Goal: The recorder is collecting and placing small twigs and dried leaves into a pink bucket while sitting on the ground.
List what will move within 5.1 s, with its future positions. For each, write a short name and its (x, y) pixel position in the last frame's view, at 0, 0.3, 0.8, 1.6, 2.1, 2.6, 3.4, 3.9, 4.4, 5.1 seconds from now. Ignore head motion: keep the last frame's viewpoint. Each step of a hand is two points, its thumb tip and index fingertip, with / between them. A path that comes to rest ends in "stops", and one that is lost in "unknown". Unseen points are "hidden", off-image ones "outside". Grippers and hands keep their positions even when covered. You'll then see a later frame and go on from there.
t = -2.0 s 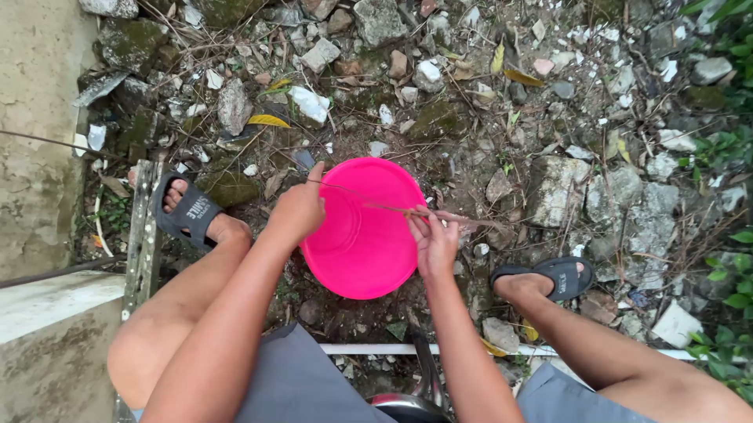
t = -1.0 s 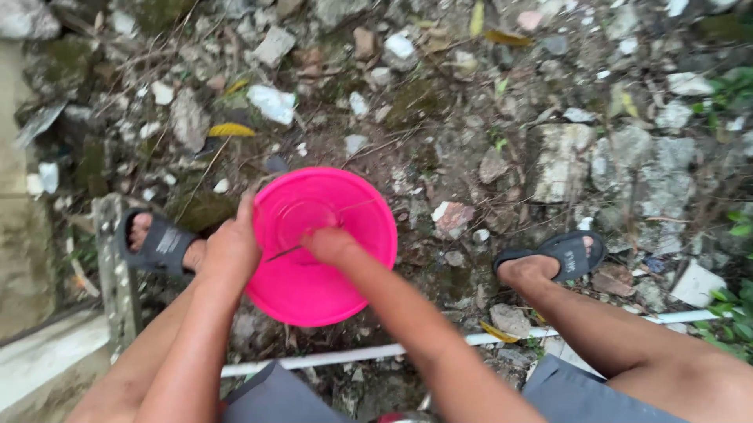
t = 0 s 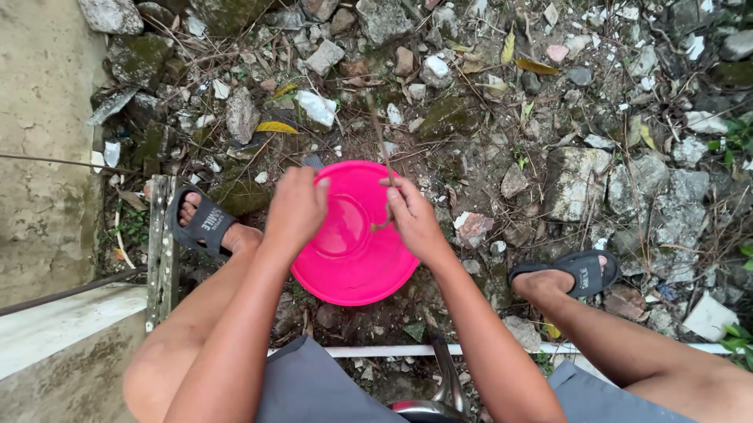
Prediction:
forked brown twig: (387, 174) (367, 163) (362, 178) (393, 216) stops
bunch of thin dry twigs: hidden hidden hidden (533, 202) (548, 191) (546, 198) (561, 198) (539, 193) (452, 201) (355, 221)
left hand: (325, 182)/(312, 177) (367, 185)/(379, 180) (365, 203)/(362, 201) (339, 202)/(349, 188) (320, 185)/(324, 169) (322, 187)/(328, 169) (325, 190)/(331, 170) (357, 187)/(353, 174) (441, 217)/(446, 207) (344, 211)/(336, 193)
right hand: (389, 194)/(381, 186) (365, 212)/(358, 193) (520, 206)/(530, 200) (531, 192)/(530, 192) (565, 176)/(554, 174) (559, 187)/(550, 188) (584, 192)/(581, 192) (571, 174)/(562, 171) (475, 174)/(464, 177) (590, 135)/(577, 169)

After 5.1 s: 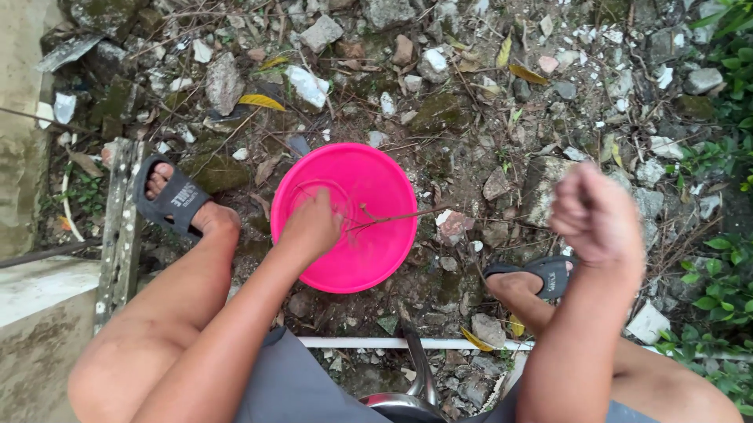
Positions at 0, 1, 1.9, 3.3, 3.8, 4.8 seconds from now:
pink plastic bucket: (345, 217) (344, 221) (367, 261) (377, 253) (374, 255) (358, 238)
forked brown twig: (388, 219) (369, 215) (395, 258) (406, 264) (394, 255) (375, 237)
bunch of thin dry twigs: (346, 223) (315, 226) (346, 240) (347, 252) (343, 245) hidden
long thin twig: (406, 146) (406, 146) (393, 131) (507, 204) (390, 222) (375, 213)
left hand: (336, 212)/(328, 193) (285, 215)/(269, 199) (310, 239)/(312, 216) (328, 228)/(323, 218) (321, 230)/(319, 221) (315, 238)/(316, 213)
right hand: (591, 163)/(575, 194) (371, 197)/(384, 202) (433, 124)/(432, 124) (689, 165)/(683, 164) (471, 174)/(479, 165) (383, 149)/(388, 147)

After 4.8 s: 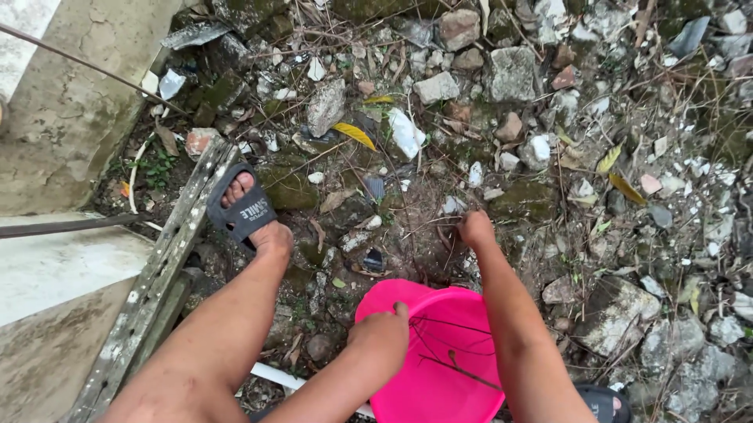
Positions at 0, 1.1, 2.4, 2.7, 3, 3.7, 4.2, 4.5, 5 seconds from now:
pink plastic bucket: (433, 350) (428, 363) (431, 372) (430, 371) (432, 373) (429, 371) (424, 368) (425, 366) (423, 344)
forked brown twig: (464, 372) (461, 382) (462, 396) (461, 397) (463, 400) (461, 384) (455, 380) (457, 376) (452, 351)
long thin twig: (456, 325) (462, 334) (463, 347) (464, 347) (465, 348) (461, 331) (456, 329) (461, 323) (441, 312)
small thin twig: (453, 219) (505, 212) outside outside outside outside hidden hidden hidden
long dark twig: hidden (399, 225) (399, 225) (399, 225) (399, 225) (399, 225) (399, 225) (399, 225) (398, 200)
left hand: (390, 337)/(394, 303) (396, 319)/(396, 297) (399, 325)/(397, 299) (398, 329)/(397, 292) (399, 331)/(397, 293) (398, 328)/(397, 291) (396, 331)/(399, 293) (392, 332)/(395, 291) (389, 330)/(394, 294)
right hand: (458, 225)/(464, 224) (497, 214)/(505, 214) outside outside outside outside outside (463, 263)/(474, 274) (398, 228)/(410, 218)

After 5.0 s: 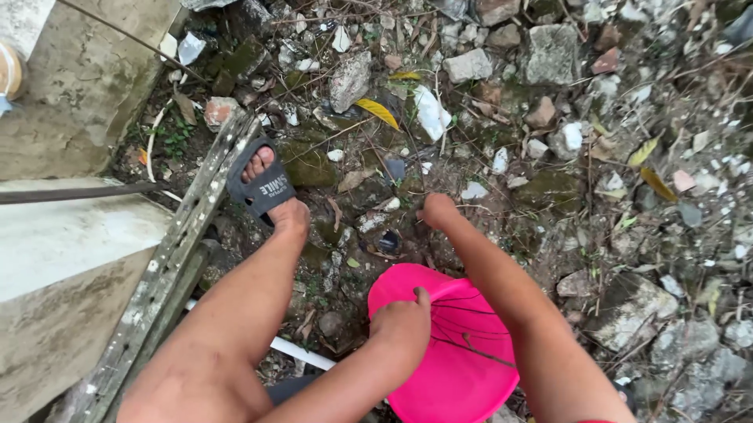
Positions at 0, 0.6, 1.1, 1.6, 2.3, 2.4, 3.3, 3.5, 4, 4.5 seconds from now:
pink plastic bucket: (445, 342) (450, 355) (453, 377) (447, 357) (449, 359) (454, 365) (455, 362) (453, 362) (453, 343) (455, 351)
forked brown twig: (475, 351) (483, 369) (483, 388) (479, 376) (472, 386) (480, 389) (481, 378) (479, 386) (480, 361) (484, 368)
long thin twig: (466, 310) hidden hidden (487, 344) (487, 354) (492, 356) (490, 343) (492, 354) (486, 328) (494, 337)
long dark twig: (421, 188) (505, 255) (478, 412) (476, 389) (463, 399) (469, 400) (472, 398) (472, 398) (476, 372) (480, 381)
slender brown twig: hidden hidden hidden (430, 231) (466, 236) (502, 245) (509, 398) (490, 369) (487, 345) (495, 353)
curved pale twig: (462, 220) (462, 220) (462, 220) (462, 220) (462, 220) (462, 220) (462, 220) (462, 220) (470, 205) (544, 218)
left hand: (411, 325)/(416, 288) (418, 309)/(418, 271) (430, 332)/(429, 310) (433, 340)/(433, 319) (438, 324)/(441, 310) (439, 315)/(443, 300) (434, 322)/(440, 297) (438, 321)/(442, 302) (433, 315)/(437, 287) (435, 312)/(440, 282)
right hand: (418, 216)/(431, 207) (508, 239)/(508, 233) outside/(473, 417) (423, 238)/(426, 230) (462, 234)/(467, 241) (509, 234)/(516, 247) outside/(534, 422) (562, 350)/(567, 368) (474, 214)/(470, 202) (545, 230)/(548, 223)

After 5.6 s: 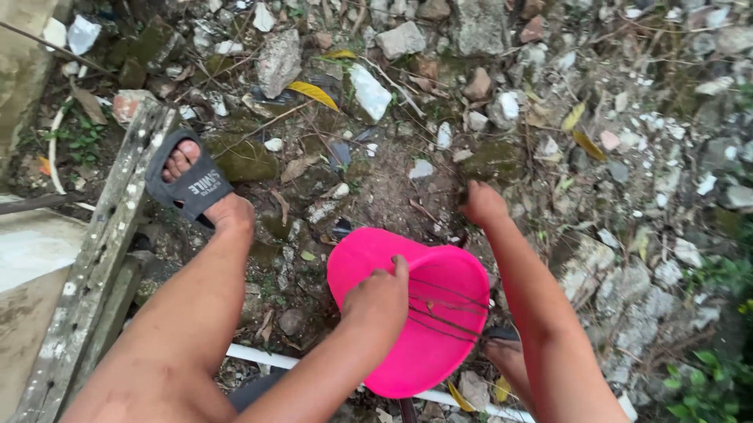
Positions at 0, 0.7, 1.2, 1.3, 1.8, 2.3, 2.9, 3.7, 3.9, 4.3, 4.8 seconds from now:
forked brown twig: (442, 321) (445, 329) (433, 332) (433, 333) (430, 332) (440, 317) (449, 311) (453, 322) (441, 323) (437, 319) (443, 308)
long thin twig: (449, 291) (452, 300) (444, 305) (444, 306) hidden hidden hidden hidden hidden hidden hidden
long dark twig: (439, 330) (439, 338) (426, 341) (426, 342) hidden hidden hidden hidden hidden hidden hidden
thin dark twig: (468, 188) (537, 168) (563, 331) (490, 334) (438, 311) hidden hidden hidden hidden hidden hidden
thin branching twig: hidden hidden hidden hidden hidden hidden (499, 201) (622, 351) (459, 300) (450, 297) (446, 285)
left hand: (389, 290)/(392, 255) (392, 286)/(395, 250) (396, 273)/(392, 242) (395, 273)/(393, 243) (389, 280)/(388, 247) (382, 275)/(384, 237) (383, 269)/(388, 234) (387, 276)/(389, 239) (384, 278)/(387, 241) (385, 278)/(388, 246) (378, 279)/(383, 244)
right hand: (461, 207)/(473, 184) (524, 229)/(544, 180) (598, 321)/(594, 322) (521, 331)/(521, 328) (432, 408)/(428, 400) (464, 200)/(462, 183) (496, 202)/(494, 201) (669, 331)/(698, 344) (472, 302)/(481, 301) (438, 361)/(446, 319) (425, 170)/(409, 159)

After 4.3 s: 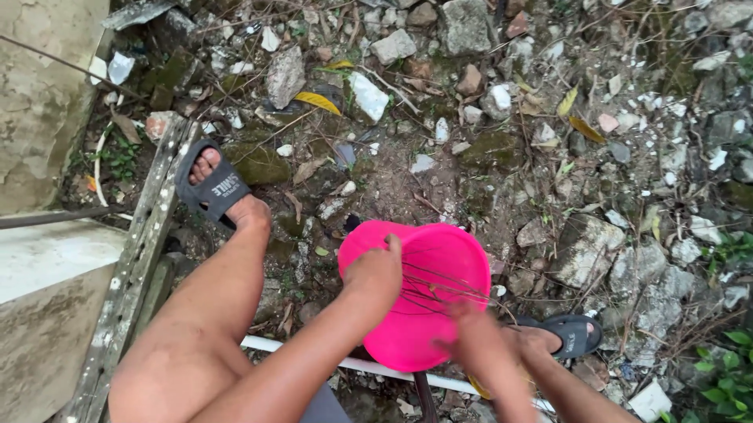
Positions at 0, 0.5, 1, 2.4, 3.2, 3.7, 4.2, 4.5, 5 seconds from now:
pink plastic bucket: (416, 294) (416, 282) (410, 270) (396, 271) (399, 291) (395, 291) (394, 280) (398, 282) (399, 285)
forked brown twig: (435, 301) (440, 289) (435, 285) (424, 290) (432, 308) (429, 313) (421, 307) (424, 305) (428, 308)
thin branching twig: (447, 280) (442, 268) (435, 261) hidden hidden hidden hidden hidden hidden
short reddish-brown stick: (427, 203) (427, 203) (427, 203) (427, 203) (427, 203) (427, 203) (422, 207) (434, 193) (448, 245)
left hand: (385, 264)/(387, 235) (379, 265)/(383, 234) (373, 264)/(377, 231) (373, 272)/(376, 234) (377, 274)/(380, 236) (377, 281)/(379, 240) (371, 272)/(375, 239) stops
right hand: (440, 342)/(447, 303) (425, 169)/(410, 159) (422, 171)/(414, 166) (409, 183)/(401, 182) (446, 181)/(447, 180) (442, 189)/(447, 191) (418, 212)/(423, 203) (426, 200)/(429, 196) (435, 259)/(429, 246)

